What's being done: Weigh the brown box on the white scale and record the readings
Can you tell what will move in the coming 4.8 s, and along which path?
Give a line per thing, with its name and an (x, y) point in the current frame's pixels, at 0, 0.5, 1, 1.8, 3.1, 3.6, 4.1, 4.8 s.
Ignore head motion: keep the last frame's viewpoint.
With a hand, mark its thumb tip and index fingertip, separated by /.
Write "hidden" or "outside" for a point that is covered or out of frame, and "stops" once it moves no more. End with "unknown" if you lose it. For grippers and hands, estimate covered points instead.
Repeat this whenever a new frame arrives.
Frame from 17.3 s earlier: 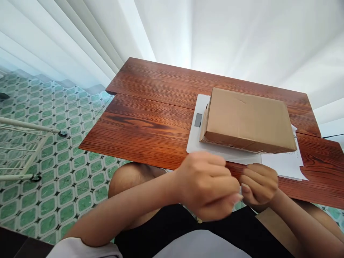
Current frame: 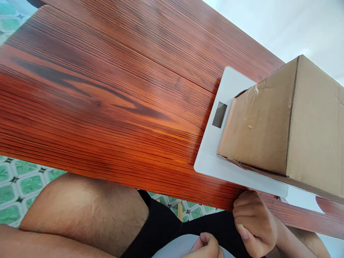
left hand: (204, 245)/(192, 244) (196, 236)/(183, 247) (201, 238)/(185, 251) (194, 221)/(191, 220) (200, 205)/(198, 205) (207, 220)/(200, 226) unknown
right hand: (237, 226)/(250, 241) (241, 228)/(251, 240) (241, 229)/(250, 241) (236, 223)/(247, 240) (219, 212)/(223, 213) (221, 225)/(218, 216) unknown

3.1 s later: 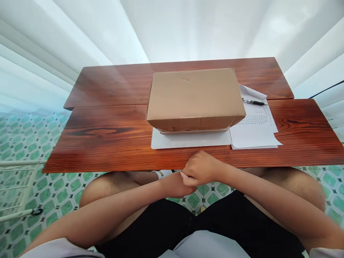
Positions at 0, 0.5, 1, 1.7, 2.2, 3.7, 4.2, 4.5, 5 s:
brown cardboard box: (195, 100) (195, 100) (195, 100) (195, 100) (198, 104) (181, 93) (127, 86) (90, 88) (88, 103)
left hand: (191, 185)/(191, 186) (192, 191)/(187, 196) unknown
right hand: (185, 174)/(195, 177) (177, 176)/(185, 177) (200, 145)/(207, 156) (228, 98)/(245, 73) (228, 100)/(236, 90) (214, 98)/(216, 90) (159, 90)/(170, 78) (118, 103)/(134, 81) (105, 117)/(121, 97)

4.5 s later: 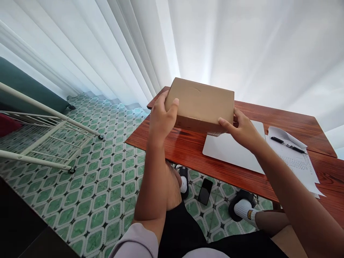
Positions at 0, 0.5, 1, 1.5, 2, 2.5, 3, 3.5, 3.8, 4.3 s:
brown cardboard box: (200, 106) (185, 112) (186, 116) stops
left hand: (177, 100)/(174, 92) (166, 104)/(160, 97) (171, 107)/(163, 101) (169, 110)/(161, 105) (169, 111)/(163, 104) (177, 101)/(182, 96) (232, 127)/(233, 125) (266, 176)/(260, 176) (269, 188)/(269, 188) (302, 199)/(317, 200)
right hand: (219, 119)/(221, 109) (198, 123)/(202, 114) (200, 123)/(203, 118) (201, 123)/(201, 118) (199, 123)/(199, 118) (208, 125)/(212, 116) (237, 153)/(232, 157) (267, 163)/(264, 170) (294, 148)/(288, 147) (300, 150)/(298, 146)

